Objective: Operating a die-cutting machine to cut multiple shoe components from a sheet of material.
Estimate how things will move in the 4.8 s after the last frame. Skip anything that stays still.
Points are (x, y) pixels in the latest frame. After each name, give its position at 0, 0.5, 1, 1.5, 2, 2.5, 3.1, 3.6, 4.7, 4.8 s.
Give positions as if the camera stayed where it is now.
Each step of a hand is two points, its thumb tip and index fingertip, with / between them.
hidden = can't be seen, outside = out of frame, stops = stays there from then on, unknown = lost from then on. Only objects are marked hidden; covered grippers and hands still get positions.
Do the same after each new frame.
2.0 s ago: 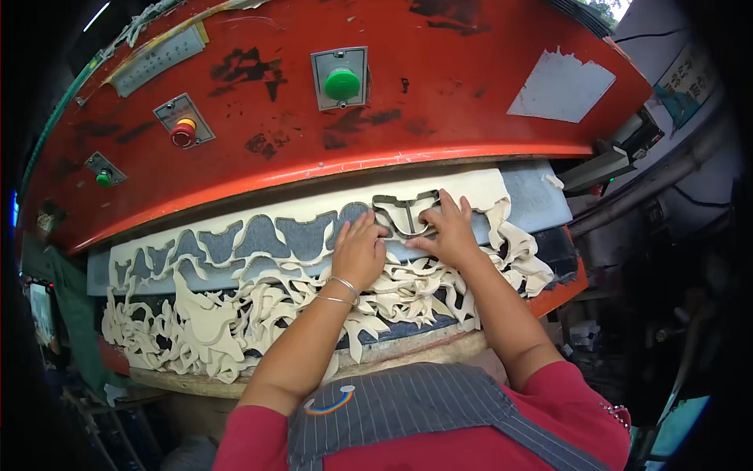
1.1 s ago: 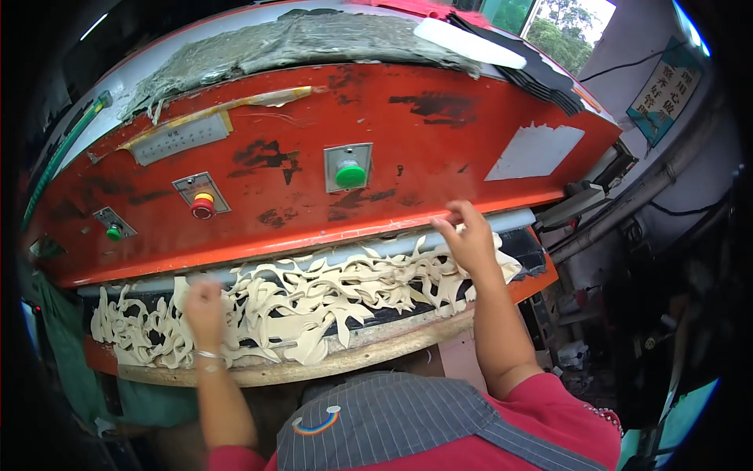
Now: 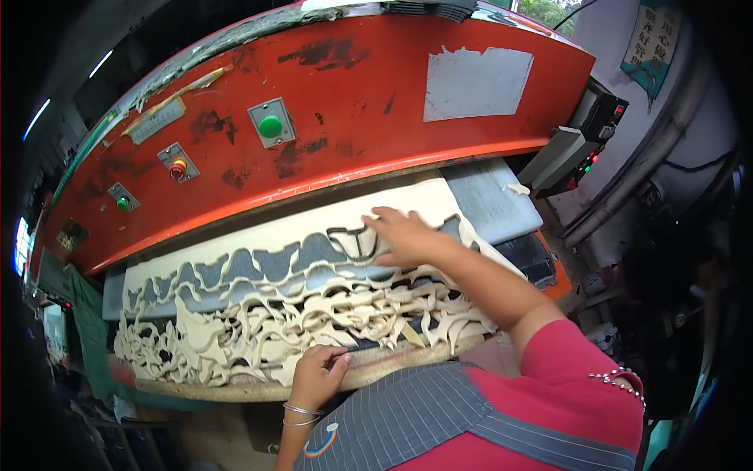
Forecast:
metal cutting die: (359, 243) (344, 317) (375, 353) (368, 341) (431, 224) (392, 273) (400, 229) (404, 227) (391, 226) hidden
cream material sheet with cutouts: (288, 233) (288, 233) (288, 233) (288, 233) (288, 233) (298, 232) (298, 230) (301, 260) stops
left hand: (348, 358)/(344, 354) (323, 331)/(343, 306) (385, 365)/(382, 339) (301, 330)/(320, 325) (313, 263)/(310, 248) (371, 233)/(370, 227) (380, 262)/(372, 245) (381, 261)/(373, 251) (241, 225)/(221, 215) (159, 241)/(153, 239)
right hand: (380, 260)/(368, 219) (356, 351)/(347, 298) (383, 352)/(379, 345) (372, 317)/(370, 304) (425, 209)/(419, 217) (387, 269)/(381, 277) (397, 213)/(408, 216) (423, 241)/(416, 213) (393, 244)/(399, 202) (328, 245)/(330, 201)

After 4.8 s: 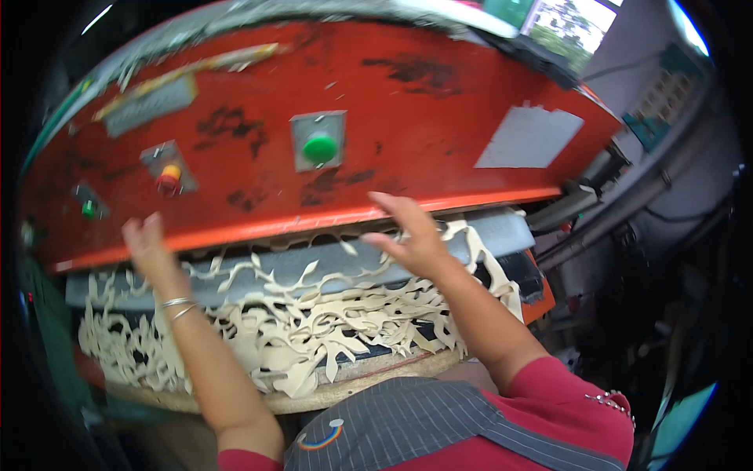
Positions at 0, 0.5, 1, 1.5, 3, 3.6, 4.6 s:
metal cutting die: hidden hidden hidden (396, 240) (403, 350) (373, 338) (434, 222)
sliding press table with cutting board: (306, 312) (306, 312) (318, 326) (316, 305) stops
left hand: (151, 215)/(139, 213) (122, 284)/(101, 255) (357, 391)/(352, 380) (348, 381)/(339, 377) (426, 385)/(397, 338) (334, 344)/(339, 334) (414, 244)/(411, 208)
right hand: (367, 241)/(376, 195) (307, 271)/(316, 249) (391, 388)/(386, 373) (398, 244)/(386, 229) (397, 358)/(399, 325) (387, 343)/(379, 324) (445, 247)/(448, 218)

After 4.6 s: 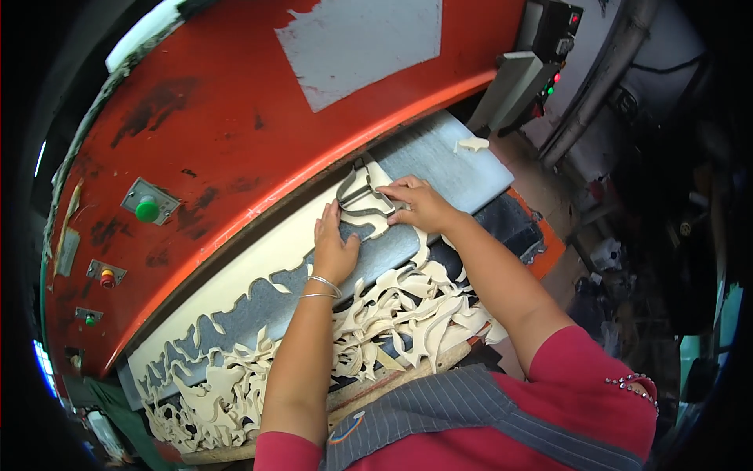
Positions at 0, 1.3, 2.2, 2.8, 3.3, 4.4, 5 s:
metal cutting die: (365, 203) (366, 196) (364, 197) (364, 196) (364, 213) hidden (353, 190)
sliding press table with cutting board: (312, 330) (312, 330) (312, 330) (312, 330) (312, 330) (296, 343) (307, 323)
left hand: (354, 236)/(333, 201) (340, 231)/(328, 198) (389, 258)/(363, 222) (394, 257)/(377, 235) (170, 304)/(155, 292) (361, 402)/(354, 394) (283, 410)/(251, 400)
right hand: (392, 223)/(379, 190) (364, 200)/(366, 179) (392, 220)/(378, 165) (394, 223)/(385, 163) (360, 238)/(354, 186) (383, 395)/(374, 384) (353, 238)/(348, 208)

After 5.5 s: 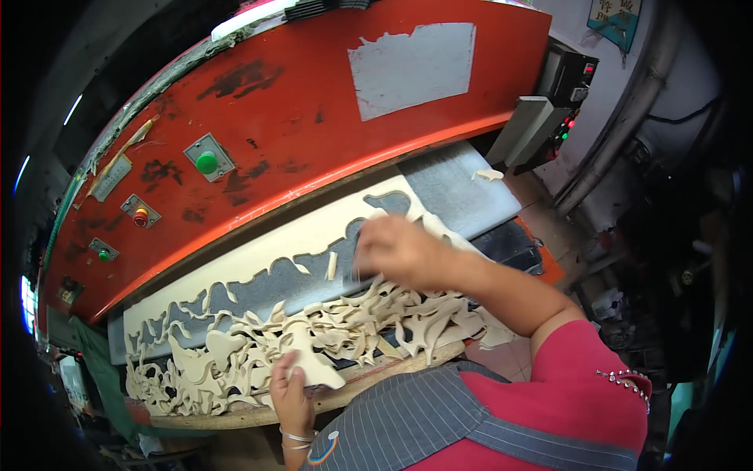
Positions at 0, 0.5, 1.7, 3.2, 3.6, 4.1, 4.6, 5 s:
metal cutting die: (367, 257) (389, 346) (294, 375) (247, 378) stops
stack of cream cut pieces: (308, 357) (372, 358) (201, 365) (134, 386) (137, 381) (121, 386) (138, 383) (132, 379)
stack of cream cut pieces: (226, 347) (226, 347) (226, 347) (232, 376) (220, 368) (234, 373) (228, 345) (224, 331)
left hand: (288, 369)/(279, 352) (338, 343)/(373, 326) (187, 365)/(184, 356) (124, 386)/(125, 380) (140, 373)/(133, 368) (110, 384)/(110, 379) (129, 375)/(129, 378) (136, 380)/(123, 385)
right hand: (380, 273)/(363, 269) (393, 357)/(382, 320) (328, 358)/(298, 347) (227, 387)/(226, 338) (216, 376)/(222, 345) (226, 390)/(230, 362) (211, 358)/(223, 346) (217, 348)/(225, 319)

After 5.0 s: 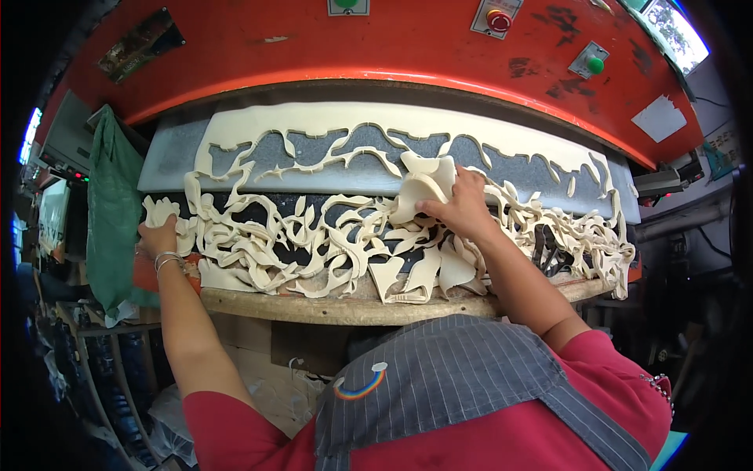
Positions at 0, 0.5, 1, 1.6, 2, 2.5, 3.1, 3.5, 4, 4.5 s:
stack of cream cut pieces: (161, 218) (180, 347) (407, 393) (387, 435) outside outside outside outside outside outside
stack of cream cut pieces: (425, 187) (485, 219) (460, 247) hidden hidden hidden hidden hidden hidden hidden
left hand: (168, 220)/(141, 225) (164, 369)/(163, 339) (426, 416)/(365, 407) (429, 458)/(368, 443) outside outside outside outside outside outside
right hand: (419, 205)/(439, 175) (501, 221)/(474, 211) (461, 242)/(442, 246) (384, 423)/(357, 415) outside outside (334, 468)/(332, 466) (378, 458)/(386, 454) outside outside

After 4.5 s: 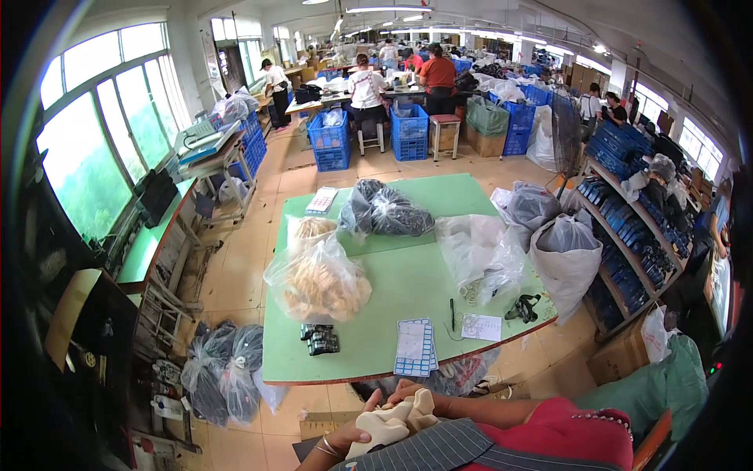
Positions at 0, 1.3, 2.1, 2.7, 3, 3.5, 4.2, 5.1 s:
stack of cream cut pieces: (394, 423) (435, 395) (404, 396) (409, 386) (393, 382) (365, 396) (248, 310) (319, 284)
thin rubber band: hidden hidden (379, 362) (393, 359) (389, 387) hidden hidden hidden
left hand: (367, 435)/(376, 396) (411, 407)/(417, 394) (386, 409)/(398, 368) (399, 394)/(398, 379) (379, 381)/(398, 380) (335, 415)/(347, 388) (231, 315)/(248, 303) (323, 275)/(319, 271)
right hand: (397, 416)/(387, 405) (416, 393)/(407, 390) (357, 353)/(358, 357) (455, 325)/(412, 350) (438, 395)/(416, 398) (395, 384)/(385, 384) (336, 294)/(335, 295) (341, 315)/(344, 315)

